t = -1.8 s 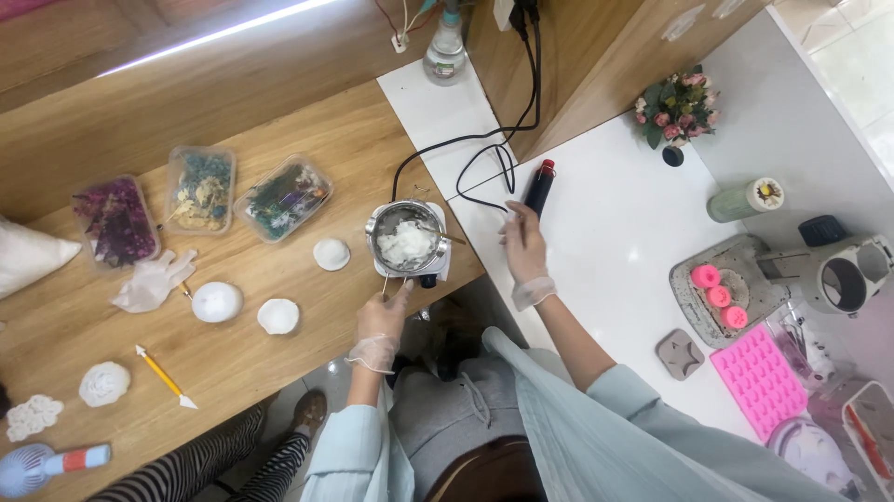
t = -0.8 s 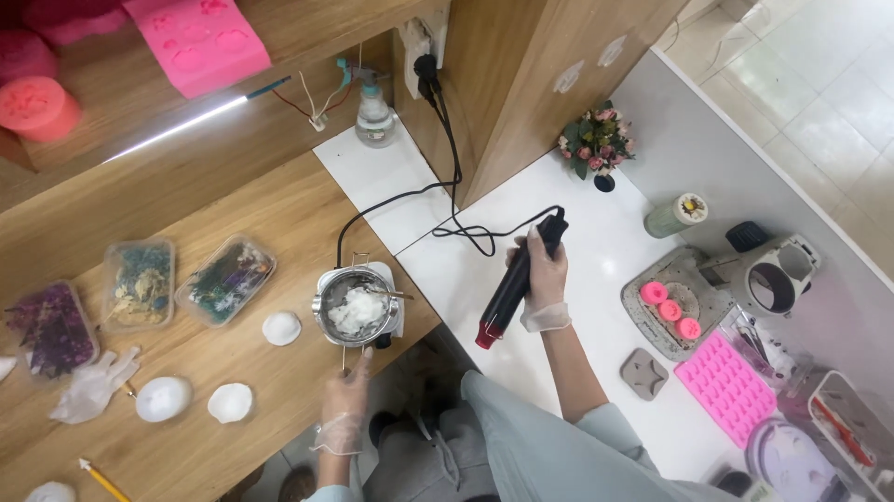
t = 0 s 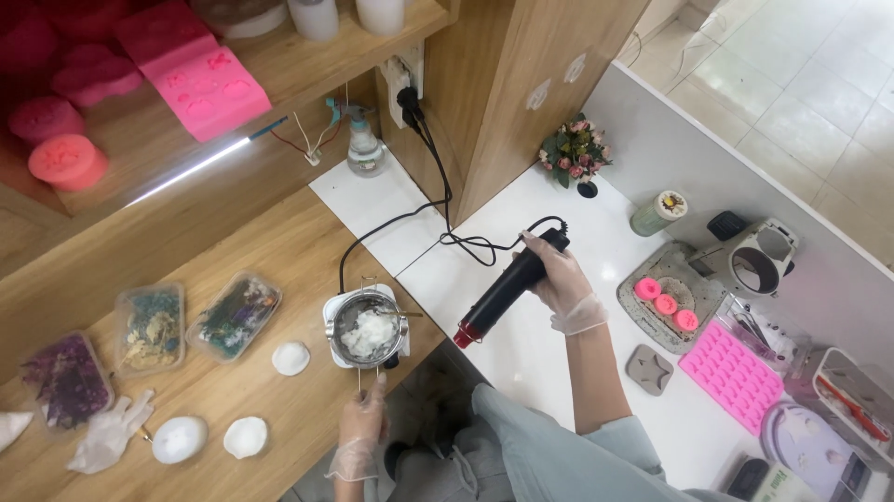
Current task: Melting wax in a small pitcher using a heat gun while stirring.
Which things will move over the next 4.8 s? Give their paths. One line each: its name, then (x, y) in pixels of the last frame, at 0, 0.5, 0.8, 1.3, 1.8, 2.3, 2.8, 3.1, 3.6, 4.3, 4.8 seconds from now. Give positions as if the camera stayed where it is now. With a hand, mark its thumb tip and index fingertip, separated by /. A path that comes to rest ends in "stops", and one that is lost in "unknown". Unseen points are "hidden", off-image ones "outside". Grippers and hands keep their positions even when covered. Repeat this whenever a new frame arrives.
black heat gun with red nozzle: (511, 286) (512, 279) (534, 283) (534, 262) (440, 250) (372, 275) (369, 296) (370, 301) (381, 294) (374, 300) (384, 295)
left hand: (382, 377)/(380, 406) (379, 372)/(377, 393) (381, 372)/(380, 398) (382, 377)/(381, 402) (379, 380)/(373, 389) (373, 383)/(362, 390) (369, 381)/(349, 381) (368, 379)/(350, 378) stops
right hand: (528, 234)/(527, 239) (551, 245)/(521, 258) (579, 232)/(546, 246) (586, 209)/(529, 208) (481, 189)/(445, 190) (386, 242)/(375, 223) (370, 266)/(381, 250) (368, 277)/(376, 255) (389, 265)/(404, 245) (385, 277)/(394, 265) (397, 269)/(410, 262)

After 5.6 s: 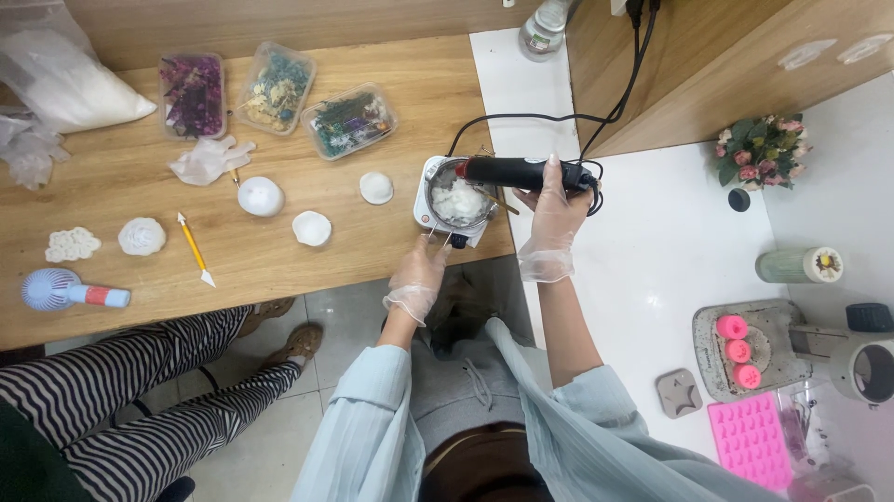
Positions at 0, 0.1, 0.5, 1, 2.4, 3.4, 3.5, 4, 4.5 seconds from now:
right hand: (555, 159)/(567, 165) (554, 158)/(567, 166) (551, 154)/(561, 162) (554, 146)/(565, 151) (542, 147)/(547, 144) (536, 140)/(542, 142) (539, 140)/(544, 141) (532, 139)/(543, 142) (530, 145)/(538, 148)

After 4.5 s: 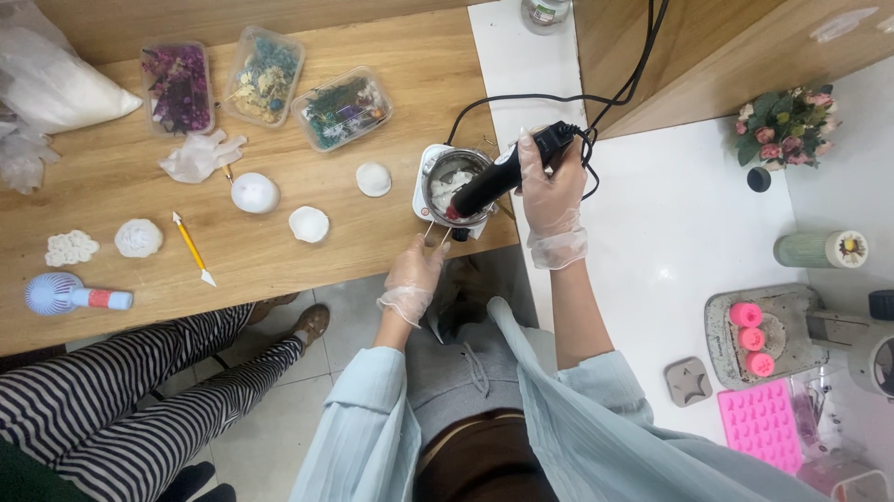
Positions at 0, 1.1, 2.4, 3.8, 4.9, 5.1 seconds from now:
black heat gun with red nozzle: (507, 172) (516, 133) (484, 122) (493, 128) (486, 135) (485, 138)
thin gold stirring spoon: (500, 208) (500, 208) (481, 195) (427, 213) (436, 221) (436, 221)
left hand: (446, 246)/(432, 247) (449, 253)/(418, 235) (501, 214)/(506, 200) (431, 230)/(427, 221) (443, 250)/(433, 239) (451, 255)/(444, 248)
right hand: (526, 140)/(535, 142) (512, 114)/(538, 95) (461, 135)/(481, 91) (474, 141)/(496, 101) (465, 149)/(484, 108) (466, 152)/(483, 110)

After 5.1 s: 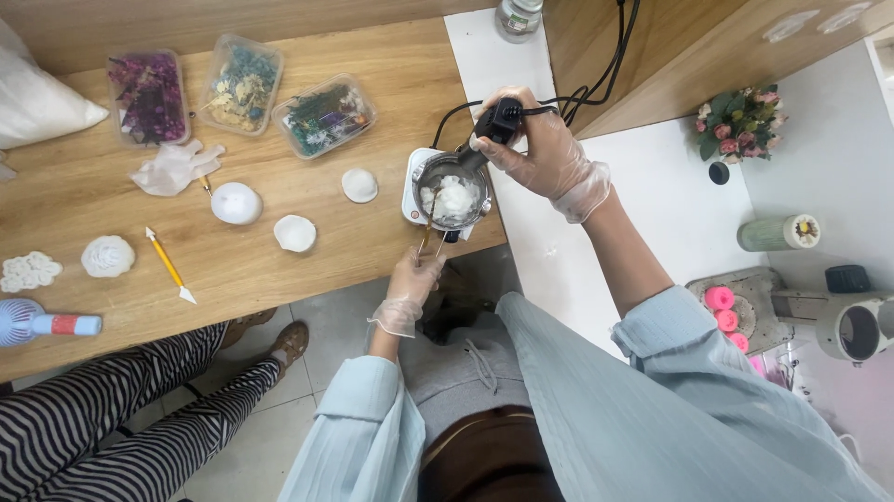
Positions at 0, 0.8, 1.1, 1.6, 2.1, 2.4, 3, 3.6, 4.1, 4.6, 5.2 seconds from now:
black heat gun with red nozzle: (492, 132) (484, 203) (476, 219) (477, 221) (475, 218) (538, 156) (537, 111) (537, 96) (545, 91) (545, 86) (539, 84)
thin gold stirring spoon: (429, 223) (435, 221) (433, 217) (433, 218) (435, 219) (438, 220) (439, 219) (436, 210) (436, 206) (430, 204) (427, 201)
left hand: (444, 257)/(435, 251) (452, 251)/(448, 262) (450, 250)/(448, 261) (450, 250)/(447, 262) (449, 251)/(448, 261) (451, 252)/(448, 259) (453, 250)/(446, 263) (438, 255)/(417, 227) (428, 250)/(415, 218) (412, 242)/(407, 207) (397, 235)/(405, 197)
right hand: (474, 146)/(489, 106) (480, 253)/(488, 213) (475, 270)/(483, 249) (479, 266)/(479, 249) (477, 258)/(479, 236) (543, 162)/(573, 138) (577, 74)/(580, 77) (580, 47)/(582, 48) (593, 39)/(590, 42) (592, 30)/(585, 43) (581, 19)/(573, 29)

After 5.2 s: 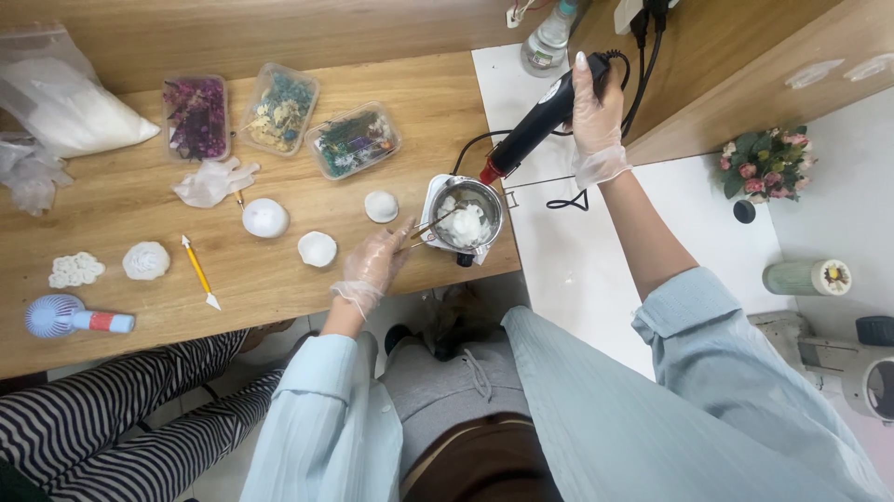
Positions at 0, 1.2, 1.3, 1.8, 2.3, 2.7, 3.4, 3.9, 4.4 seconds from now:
black heat gun with red nozzle: (543, 119) (541, 121) (541, 122) (557, 134) (569, 148) (567, 152) (562, 150) (568, 159) (572, 174)
left hand: (405, 254)/(414, 219) (392, 223)/(411, 195) (392, 221)/(413, 194) (398, 244)/(410, 210) (425, 264)/(417, 233) (434, 272)/(419, 237) (438, 271)/(420, 239) (441, 269)/(421, 240) (447, 280)/(416, 256)
right hand: (581, 61)/(578, 69) (584, 56)/(576, 74) (582, 56)/(575, 75) (601, 70)/(594, 85) (623, 97)/(618, 102) (629, 105)/(621, 111) (624, 106)/(614, 115) (632, 114)/(618, 124) (639, 138)/(624, 145)

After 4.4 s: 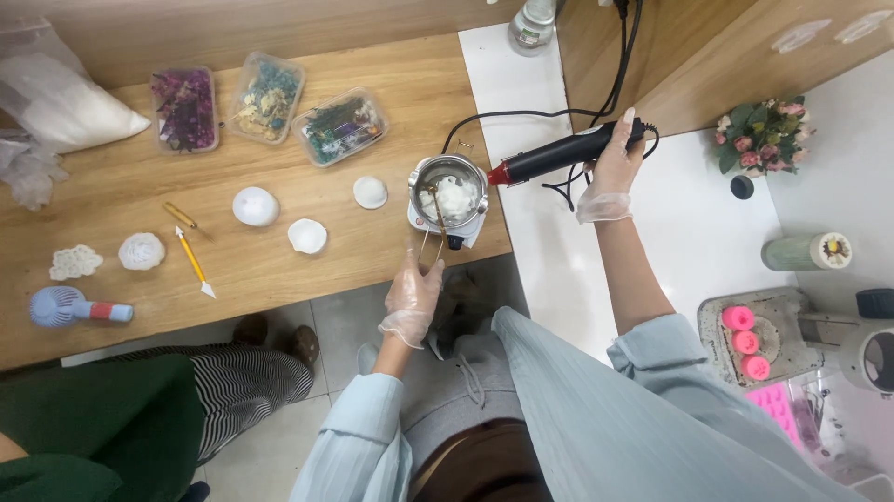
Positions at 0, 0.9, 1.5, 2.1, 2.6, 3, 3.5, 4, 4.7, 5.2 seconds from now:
black heat gun with red nozzle: (566, 152) (561, 220) (556, 218) (545, 226) (538, 241) (531, 250) (527, 257) (537, 256) (456, 284) (501, 213)
left hand: (441, 264)/(409, 241) (457, 274)/(458, 280) (466, 262)/(450, 254) (461, 263)/(457, 264) (452, 281)/(458, 283) (450, 284)/(453, 288) (451, 286)/(455, 292) (465, 281)/(471, 285) (462, 291)/(469, 286) (449, 289)/(456, 289)
right hand: (632, 112)/(619, 121) (636, 208)/(613, 216) (630, 214)/(602, 224) (618, 226)/(592, 236) (609, 250)/(577, 258) (599, 265)/(567, 271) (593, 276)/(563, 279) (604, 282)/(579, 281) (449, 320)/(486, 292) (502, 226)/(540, 205)

